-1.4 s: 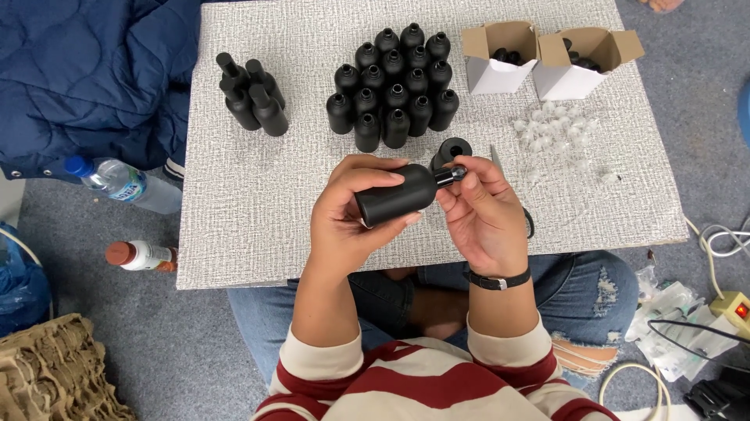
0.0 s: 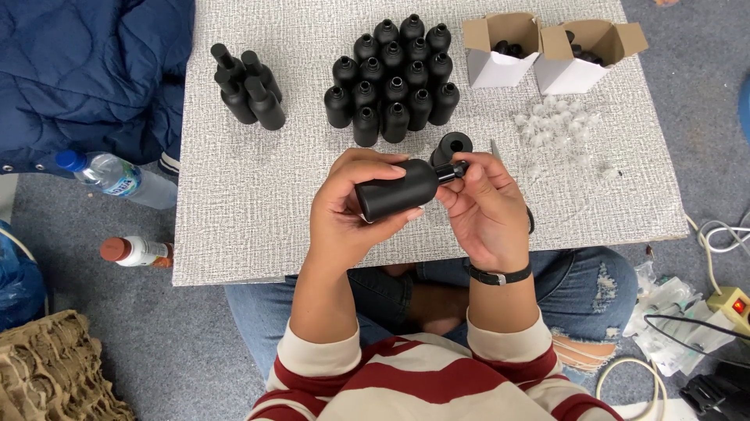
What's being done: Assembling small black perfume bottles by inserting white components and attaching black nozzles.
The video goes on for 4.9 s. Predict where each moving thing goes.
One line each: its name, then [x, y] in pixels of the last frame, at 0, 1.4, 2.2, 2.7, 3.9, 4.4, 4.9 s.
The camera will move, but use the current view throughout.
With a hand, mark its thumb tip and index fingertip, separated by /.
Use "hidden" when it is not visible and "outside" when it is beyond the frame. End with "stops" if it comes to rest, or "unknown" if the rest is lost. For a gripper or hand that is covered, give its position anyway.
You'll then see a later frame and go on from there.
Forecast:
black perfume bottle with spray nozzle: [401, 189] [401, 193] [408, 198] [398, 205] [389, 212] [415, 187] [435, 194]
left hand: [421, 207]/[399, 171] [430, 216]/[411, 160] [417, 203]/[421, 186] [408, 204]/[415, 195] [397, 205]/[409, 200] [429, 209]/[417, 160] [419, 191]/[420, 164]
right hand: [475, 171]/[462, 159] [472, 175]/[470, 167] [457, 168]/[445, 149] [438, 169]/[432, 166] [418, 176]/[416, 179] [445, 170]/[445, 135] [464, 166]/[441, 162]

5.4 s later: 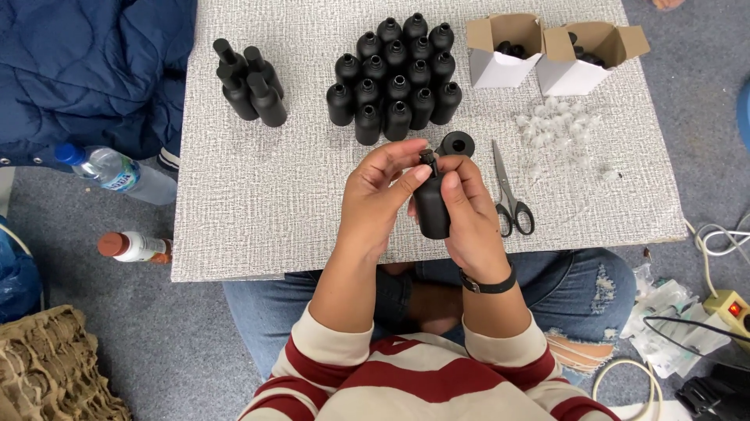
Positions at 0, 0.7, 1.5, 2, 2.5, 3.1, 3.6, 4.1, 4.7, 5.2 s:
black perfume bottle with spray nozzle: [431, 203] [449, 187] [392, 175] [398, 188] [399, 185] [400, 184] [409, 174] [417, 215] [421, 226] [413, 229]
black bottle cap: hidden hidden hidden hidden hidden [561, 8] [512, 107] [467, 166] [456, 180] [488, 161]
left hand: [429, 168]/[422, 142] [451, 188]/[435, 152] [413, 183]/[391, 151] [416, 197]/[401, 171] [415, 194]/[402, 169] [418, 192]/[404, 166] [424, 176]/[422, 143] [431, 216]/[442, 195] [431, 218]/[449, 206] [419, 224]/[442, 210]
right hand: [455, 171]/[433, 168] [494, 162]/[469, 151] [451, 180]/[439, 154] [627, 19]/[625, 5] [585, 45]/[576, 34] [555, 25]/outside [518, 121]/[534, 92] [477, 171]/[476, 144] [472, 179]/[462, 158] [509, 159]/[483, 142]

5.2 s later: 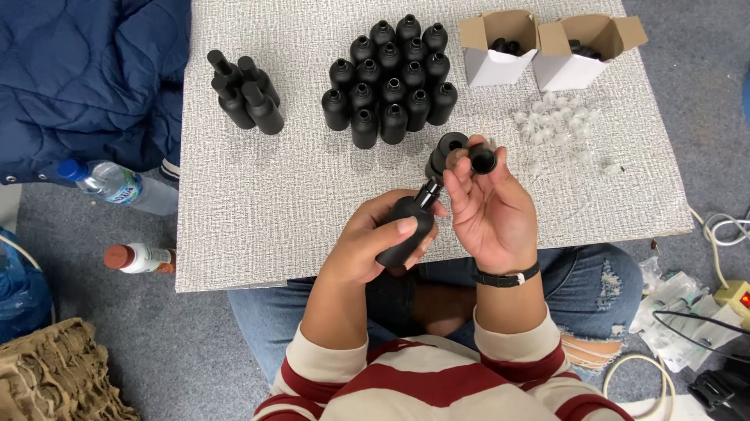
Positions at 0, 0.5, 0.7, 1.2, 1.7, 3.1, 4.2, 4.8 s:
black perfume bottle with spray nozzle: [407, 230] [407, 221] [402, 216] [386, 199] [389, 203] [407, 211] [431, 183] [453, 200]
black bottle cap: [482, 158] [461, 164] [452, 173] [442, 192] [443, 200] [446, 203] [465, 143] [458, 154]
left hand: [411, 224]/[435, 210] [403, 225]/[417, 199] [399, 215]/[416, 192] [394, 186]/[390, 181] [405, 201]/[396, 206] [424, 228]/[408, 196] [392, 147]/[457, 189] [421, 183]/[430, 112]
right hand: [503, 155]/[475, 140] [482, 164]/[469, 140] [468, 173]/[459, 151] [433, 201]/[430, 173] [434, 202]/[429, 180] [448, 202]/[435, 197] [454, 188]/[439, 145] [439, 189]/[467, 129]

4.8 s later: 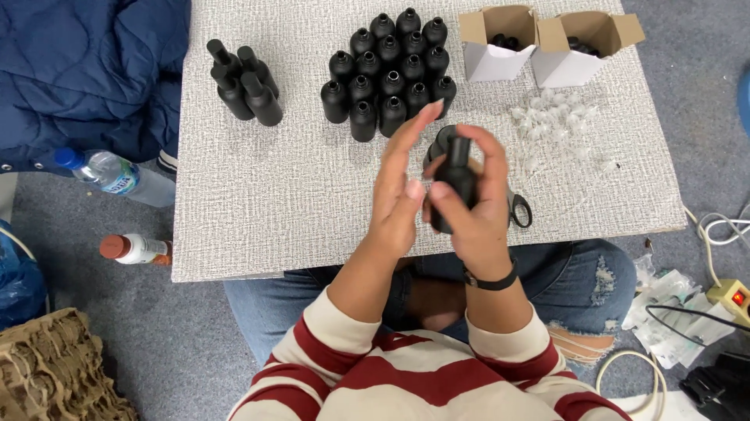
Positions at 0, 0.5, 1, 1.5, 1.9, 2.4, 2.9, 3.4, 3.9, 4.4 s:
black perfume bottle with spray nozzle: [452, 196] [445, 202] [430, 197] [430, 178] [433, 170] [431, 164] [423, 165] [423, 160] [430, 165] [440, 165]
black bottle cap: [458, 151] [448, 172] [436, 153] [438, 132] [445, 124] [436, 116] [427, 117] [433, 111] [447, 119] [458, 120]
left hand: [421, 177]/[432, 107] [431, 195]/[462, 139] [431, 167]/[432, 120] [421, 171]/[415, 145] [428, 178]/[416, 141] [425, 183]/[410, 139] [418, 185]/[407, 144] [431, 202]/[411, 149] [416, 193]/[415, 171] [425, 197]/[414, 168]
right hand: [439, 185]/[468, 126] [419, 194]/[455, 148] [432, 207]/[453, 140] [454, 183]/[453, 135] [444, 186]/[451, 136] [448, 178]/[455, 137] [444, 183]/[449, 149] [444, 176]/[451, 148] [443, 176]/[440, 152] [443, 174]/[455, 142]

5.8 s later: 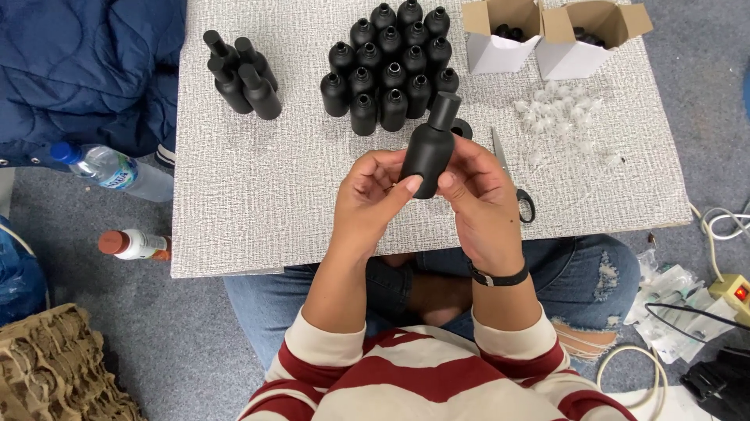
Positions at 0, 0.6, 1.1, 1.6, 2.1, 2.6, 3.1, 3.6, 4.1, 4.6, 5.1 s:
black perfume bottle with spray nozzle: [427, 160] [428, 160] [431, 159] [435, 156] [443, 160] [437, 156] [436, 163] [440, 162] [441, 161] [437, 170] [429, 179]
black bottle cap: [444, 111] [442, 109] [442, 107] [450, 103] [460, 108] [452, 103] [448, 108] [454, 107] [451, 106] [455, 116] [458, 133]
left hand: [417, 180]/[409, 155] [407, 172]/[412, 160] [406, 170]/[413, 167] [415, 189]/[424, 163] [425, 200]/[417, 153] [413, 192]/[412, 154] [423, 204]/[415, 150] [416, 199]/[416, 152] [422, 201]/[418, 155] [418, 201]/[420, 151] [397, 189]/[415, 162]
right hand: [442, 174]/[447, 137] [446, 172]/[439, 141] [441, 183]/[444, 141] [459, 174]/[461, 130] [459, 178]/[475, 128] [441, 196]/[469, 125] [456, 189]/[470, 128] [466, 175]/[470, 130] [468, 172]/[467, 128] [452, 186]/[469, 136] [466, 177]/[475, 147]

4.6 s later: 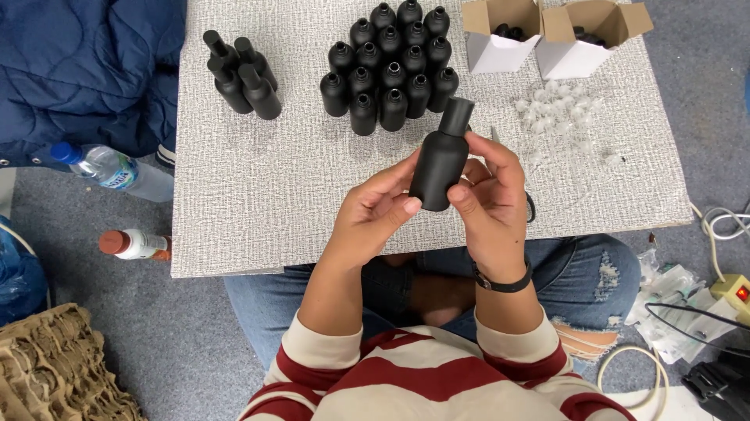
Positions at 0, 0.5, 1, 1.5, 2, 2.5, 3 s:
black perfume bottle with spray nozzle: [438, 170] [430, 179] [417, 201] [396, 211] [394, 213] [396, 212] [415, 179]
black bottle cap: [456, 116] [459, 133] [456, 173] [441, 192] [438, 192] [440, 191] [447, 137]
left hand: [419, 201]/[421, 151] [398, 189]/[416, 162] [392, 181]/[421, 200] [392, 203]/[411, 206] [390, 205]/[407, 210] [393, 203]/[408, 208] [404, 188]/[410, 166]
right hand: [453, 186]/[470, 136] [467, 177]/[476, 147] [458, 180]/[459, 144] [435, 195]/[430, 179] [434, 194]/[423, 180] [435, 193]/[425, 182] [428, 193]/[420, 160]

